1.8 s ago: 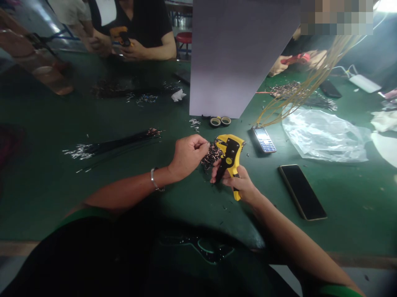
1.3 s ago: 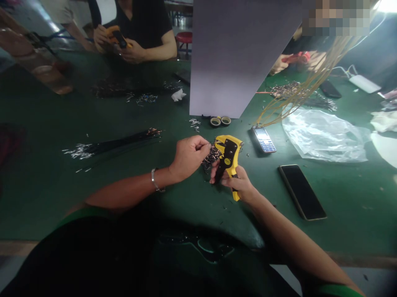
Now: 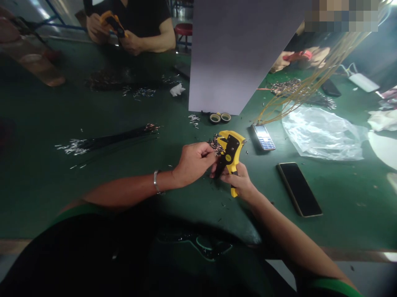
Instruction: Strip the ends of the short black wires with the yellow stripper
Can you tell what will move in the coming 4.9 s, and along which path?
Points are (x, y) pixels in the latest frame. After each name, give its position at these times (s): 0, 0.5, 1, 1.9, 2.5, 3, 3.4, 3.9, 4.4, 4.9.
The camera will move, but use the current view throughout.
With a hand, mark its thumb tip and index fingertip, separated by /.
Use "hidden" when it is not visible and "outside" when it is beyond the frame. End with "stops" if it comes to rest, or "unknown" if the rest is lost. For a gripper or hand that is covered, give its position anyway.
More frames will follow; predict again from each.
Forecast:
left hand: (210, 154)/(213, 162) (211, 156)/(214, 164) (211, 156)/(213, 164) (213, 159)/(212, 167) (214, 161)/(212, 168) (215, 161)/(213, 169) (214, 160)/(213, 169) (211, 157)/(214, 161) (208, 152)/(211, 155) (203, 141)/(207, 143)
right hand: (221, 178)/(218, 163) (220, 177)/(222, 170) (218, 178)/(224, 172) (219, 178)/(224, 176) (220, 176)/(222, 174) (217, 175)/(219, 171) (215, 173)/(219, 174) (217, 171)/(218, 170) (215, 169)/(217, 167) (226, 175)/(220, 164)

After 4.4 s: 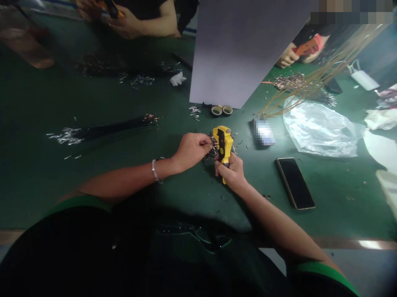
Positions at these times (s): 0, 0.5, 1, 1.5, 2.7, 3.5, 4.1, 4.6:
yellow and black wire stripper: (224, 150) (235, 148) (232, 152) (231, 153) (228, 156) (226, 156) (224, 152) (225, 151)
left hand: (208, 144)/(211, 147) (204, 133)/(208, 135) (207, 134)/(209, 135) (209, 136)/(210, 136) (208, 139)/(210, 138) (206, 134)/(209, 135) (207, 130)/(208, 132) (206, 130)/(207, 131)
right hand: (215, 162)/(217, 160) (226, 168)/(220, 157) (226, 175)/(218, 161) (226, 176)/(217, 161) (223, 176)/(218, 165) (219, 174)/(219, 168) (218, 171)/(219, 164) (217, 168)/(218, 162)

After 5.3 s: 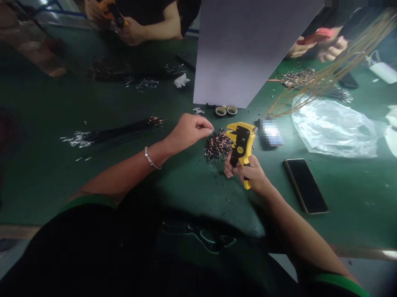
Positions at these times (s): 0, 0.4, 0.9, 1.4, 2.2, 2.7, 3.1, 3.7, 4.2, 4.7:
yellow and black wire stripper: (241, 148) (239, 148) (228, 153) (227, 153) (224, 153) (234, 150) (239, 147) (233, 148) stops
short black wire: hidden hidden hidden hidden hidden hidden hidden (214, 136) (216, 132) (219, 143)
left hand: (210, 132)/(212, 133) (212, 133)/(216, 137) (216, 138)/(217, 142) (216, 145)/(218, 149) (211, 133)/(213, 137) (206, 127)/(208, 131) (206, 130)/(207, 136) (208, 134)/(208, 141) (207, 132)/(208, 139) (213, 143)/(212, 149)
right hand: (232, 171)/(230, 162) (229, 166)/(226, 156) (226, 160)/(231, 151) (228, 158)/(226, 152) (222, 164)/(227, 151) (235, 154)/(234, 149) (236, 162)/(231, 150) (227, 168)/(223, 154) (228, 169)/(222, 154) (228, 167)/(224, 158)

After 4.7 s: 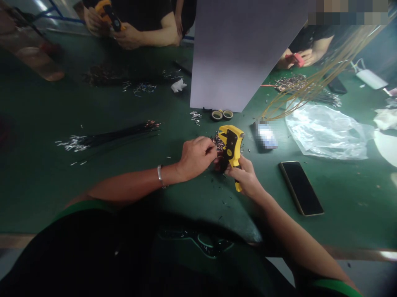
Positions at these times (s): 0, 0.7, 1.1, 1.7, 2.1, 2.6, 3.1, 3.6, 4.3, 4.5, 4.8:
yellow and black wire stripper: (231, 153) (231, 153) (230, 152) (230, 149) (231, 147) (236, 156) (231, 161) (231, 162) (228, 162) (228, 161) (226, 159)
short black wire: (216, 147) (220, 149) (220, 149) (219, 149) (215, 142) (212, 135) (213, 140) (213, 141) (210, 139) stops
left hand: (210, 147)/(210, 153) (213, 150)/(214, 157) (213, 150)/(215, 156) (213, 149)/(217, 152) (211, 143)/(217, 144) (207, 136)/(212, 137) (209, 139)/(213, 141) (210, 141)/(212, 143) (207, 140)/(209, 142) stops
right hand: (226, 171)/(221, 162) (226, 168)/(224, 165) (223, 166)/(222, 163) (219, 159)/(222, 159) (221, 158)/(224, 157) (227, 177)/(224, 164) (224, 181)/(219, 169) (223, 180)/(221, 171) (220, 179)/(220, 173) (219, 178)/(221, 172) (219, 177)/(221, 169)

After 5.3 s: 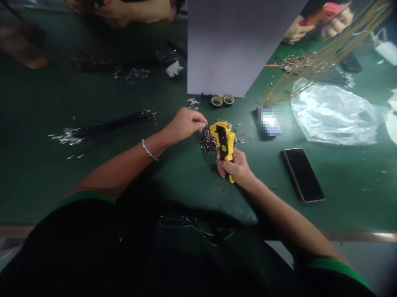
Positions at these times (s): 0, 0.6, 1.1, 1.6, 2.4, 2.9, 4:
yellow and black wire stripper: (226, 147) (237, 140) (243, 138) (246, 138) (231, 143) stops
left hand: (200, 125)/(203, 127) (201, 123)/(206, 127) (211, 142)/(213, 147) (211, 141)/(212, 146) (204, 123)/(204, 130) (202, 121)/(204, 128) (206, 128)/(208, 136)
right hand: (214, 162)/(216, 156) (224, 160)/(223, 150) (227, 154)/(228, 148) (229, 157)/(232, 150) (220, 161)/(220, 149) (217, 164)/(215, 150) (218, 162)/(217, 151)

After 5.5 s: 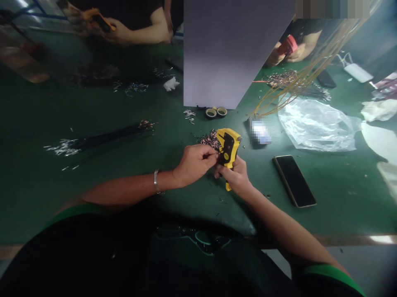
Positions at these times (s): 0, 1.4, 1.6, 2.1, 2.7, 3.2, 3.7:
short black wire: (218, 153) (209, 145) (202, 137) (204, 137) stops
left hand: (213, 155)/(217, 160) (205, 146)/(207, 148) (201, 140)/(203, 141) (202, 137)/(201, 137) (206, 140)/(203, 141) stops
right hand: (216, 167)/(220, 165) (213, 162)/(216, 159) (219, 164)/(219, 158) (224, 175)/(218, 162) stops

